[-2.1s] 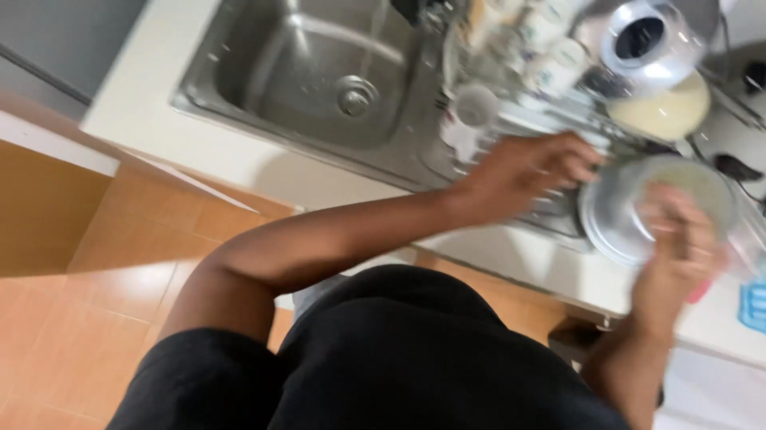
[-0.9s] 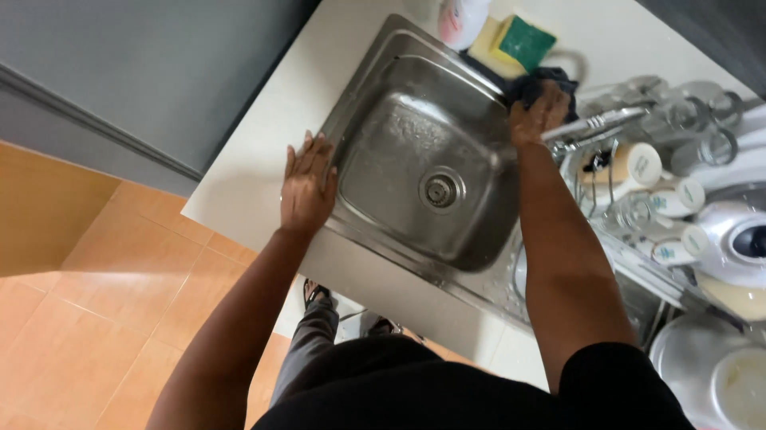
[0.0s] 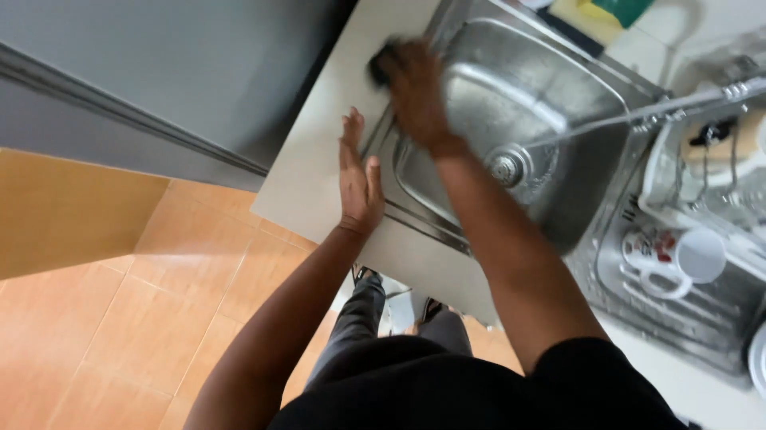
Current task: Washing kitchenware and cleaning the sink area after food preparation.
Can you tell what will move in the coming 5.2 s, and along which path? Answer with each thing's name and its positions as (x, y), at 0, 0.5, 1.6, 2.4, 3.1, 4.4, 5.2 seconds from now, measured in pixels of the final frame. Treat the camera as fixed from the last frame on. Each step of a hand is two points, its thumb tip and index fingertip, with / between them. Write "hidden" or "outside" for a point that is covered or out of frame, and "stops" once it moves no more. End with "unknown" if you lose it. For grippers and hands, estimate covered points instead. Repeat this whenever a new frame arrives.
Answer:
dark dishcloth: (388, 63) (531, 246) (506, 163) stops
white mug with red and black print: (675, 253) (675, 253) (686, 247) (589, 118) (578, 175) (672, 280) (529, 147)
left hand: (371, 158)/(351, 118) (398, 165)/(398, 129) (410, 166)/(403, 133) (415, 163)/(414, 131) (409, 166)/(408, 136) (411, 165)/(410, 137) (405, 165)/(398, 135)
right hand: (384, 80)/(378, 68) (527, 259)/(530, 234) (686, 262)/(658, 279) (610, 113)/(612, 113) (605, 147)/(587, 162) (635, 302)/(644, 304) (572, 150)/(559, 150)

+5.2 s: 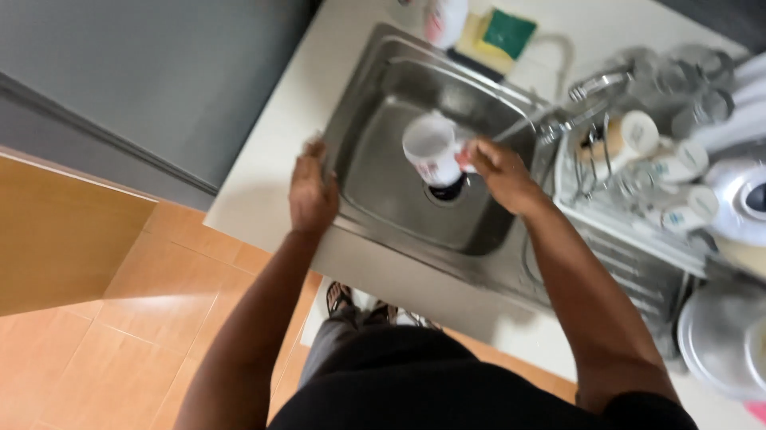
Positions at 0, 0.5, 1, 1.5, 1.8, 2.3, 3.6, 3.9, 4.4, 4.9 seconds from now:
dark dishcloth: (446, 189) (446, 189) (446, 189) (437, 186) (454, 179) (480, 191) (686, 354) (503, 171) hidden hidden
white mug with red and black print: (433, 148) (360, 10) (345, 31) (355, 35) stops
left hand: (335, 172)/(326, 146) (315, 167)/(313, 144) (314, 167)/(316, 145) (324, 171)/(325, 149) (422, 166)/(416, 150) (511, 147)/(532, 140) (423, 167)/(414, 175) (435, 137)/(457, 147) (512, 162)/(531, 153) (477, 163)/(488, 160)
right hand: (465, 147)/(461, 151) (371, 23)/(370, 32) (356, 33)/(362, 45) (438, 193)/(446, 174) (461, 182)/(477, 168) (453, 186)/(466, 173) outside/(692, 222) (498, 182)/(496, 176) (461, 187)/(464, 188) (453, 202)/(472, 191)

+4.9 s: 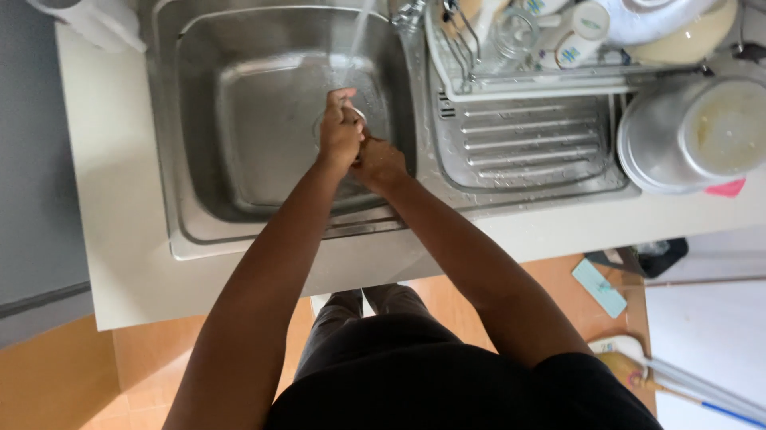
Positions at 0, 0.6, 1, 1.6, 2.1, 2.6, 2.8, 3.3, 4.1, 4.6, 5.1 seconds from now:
dark dishcloth: hidden (484, 154) (576, 184) (575, 139) (432, 152) (491, 179) (358, 217) (112, 278) (331, 117) stops
white mug with red and black print: (93, 19) (93, 19) (93, 19) (93, 19) (93, 19) (93, 19) (93, 19) (93, 19) (93, 19) (138, 31) (366, 78)
left hand: (343, 104)/(354, 94) (446, 121)/(463, 111) (510, 188)/(515, 163) (425, 172)/(427, 159) (390, 177)/(399, 160) (216, 192)/(222, 171) (127, 242)/(138, 221) (36, 337)/(26, 309) (123, 70)/(101, 55) (157, 38)/(174, 40) (341, 69)/(335, 84)
right hand: (344, 159)/(361, 134) (563, 149)/(551, 152) (647, 147)/(674, 120) (543, 108)/(578, 93) (431, 138)/(423, 115) (475, 209)/(478, 177) (357, 254)/(340, 228) (134, 299)/(97, 304) (303, 83)/(305, 66) (344, 27)/(345, 20) (373, 142)/(379, 72)

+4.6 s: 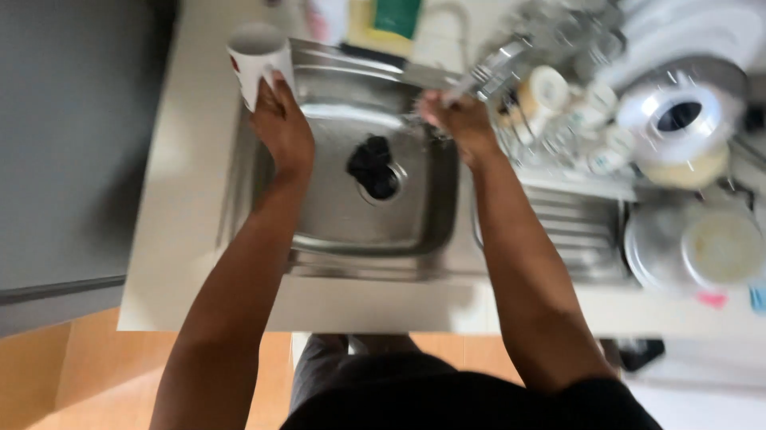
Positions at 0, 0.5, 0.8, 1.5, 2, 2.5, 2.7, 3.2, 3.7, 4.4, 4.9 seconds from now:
dark dishcloth: (372, 166) (372, 166) (372, 166) (368, 154) (395, 147) (430, 152) (430, 136) (348, 100) (261, 63) (375, 252) (420, 91)
white mug with red and black print: (261, 64) (427, 141) (431, 163) (589, 225) (587, 218) stops
left hand: (275, 73)/(282, 77) (405, 128)/(398, 139) (400, 155)/(391, 165) (393, 172)/(393, 155) (412, 150)/(393, 143) (454, 117)/(457, 95) (442, 108)/(454, 92) (334, 122)/(338, 107) (223, 178)/(252, 160) (279, 176)/(282, 158) (294, 182)/(297, 164)
right hand: (428, 98)/(427, 93) (422, 195)/(446, 139) (430, 195)/(436, 160) (569, 232)/(619, 206) (492, 176)/(492, 160) (433, 134)/(414, 131) (394, 154)/(401, 156) (349, 153)/(356, 114) (257, 72)/(255, 36) (385, 251)/(372, 241) (442, 128)/(443, 129)

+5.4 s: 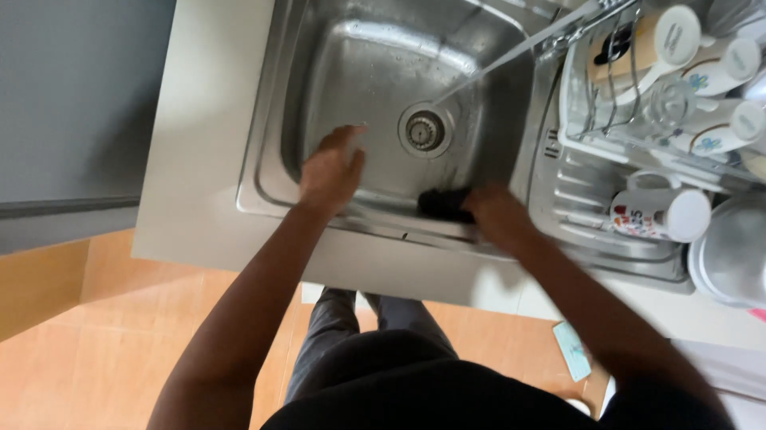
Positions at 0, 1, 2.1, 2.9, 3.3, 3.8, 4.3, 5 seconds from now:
dark dishcloth: (445, 204) (386, 227) (321, 43) (403, 46) (399, 159) (479, 65) (480, 86) (460, 91)
left hand: (365, 152)/(361, 128) (360, 169)/(361, 150) (301, 171)/(301, 147) (313, 165)/(312, 140) (368, 134)/(372, 109) (458, 37)/(468, 45) (501, 69)/(505, 53) (476, 27)/(487, 50)
right hand: (475, 206)/(468, 205) (417, 241)/(401, 244) (330, 29)/(331, 9) (386, 57)/(379, 47) (425, 173)/(418, 178) (508, 69)/(512, 53) (482, 93)/(469, 73) (464, 107)/(463, 114)

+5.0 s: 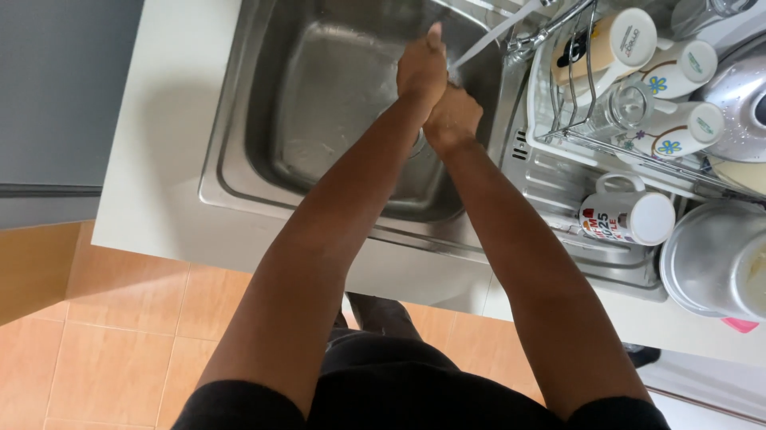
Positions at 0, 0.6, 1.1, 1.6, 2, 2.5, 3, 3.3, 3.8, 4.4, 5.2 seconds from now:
dark dishcloth: (423, 88) (410, 92) (426, 103) (435, 113) (466, 69) (493, 38) (469, 59) (453, 57) (486, 46) (450, 75) (441, 141)
chrome faucet handle: (519, 49) (519, 49) (519, 49) (519, 49) (519, 49) (519, 49) (519, 49) (519, 49) (528, 27) (523, 46) (523, 46)
left hand: (435, 26)/(450, 50) (395, 104)/(420, 61) (437, 68)/(461, 49) (470, 68)/outside (458, 86)/(451, 70) (509, 70)/(506, 31) (468, 15)/(474, 48) (445, 27)/(457, 53) (488, 45)/(505, 48) (485, 46)/(495, 38) (466, 99)/(469, 102)
right hand: (432, 107)/(432, 114) (516, 179)/(472, 112) (615, 279)/(619, 246) (468, 85)/(478, 41) (519, 19)/(504, 34) (534, 28)/(499, 18) (506, 32)/(478, 38) (486, 23)/(462, 57) (510, 40)/(507, 22) (430, 111)/(461, 62) (452, 147)/(439, 112)

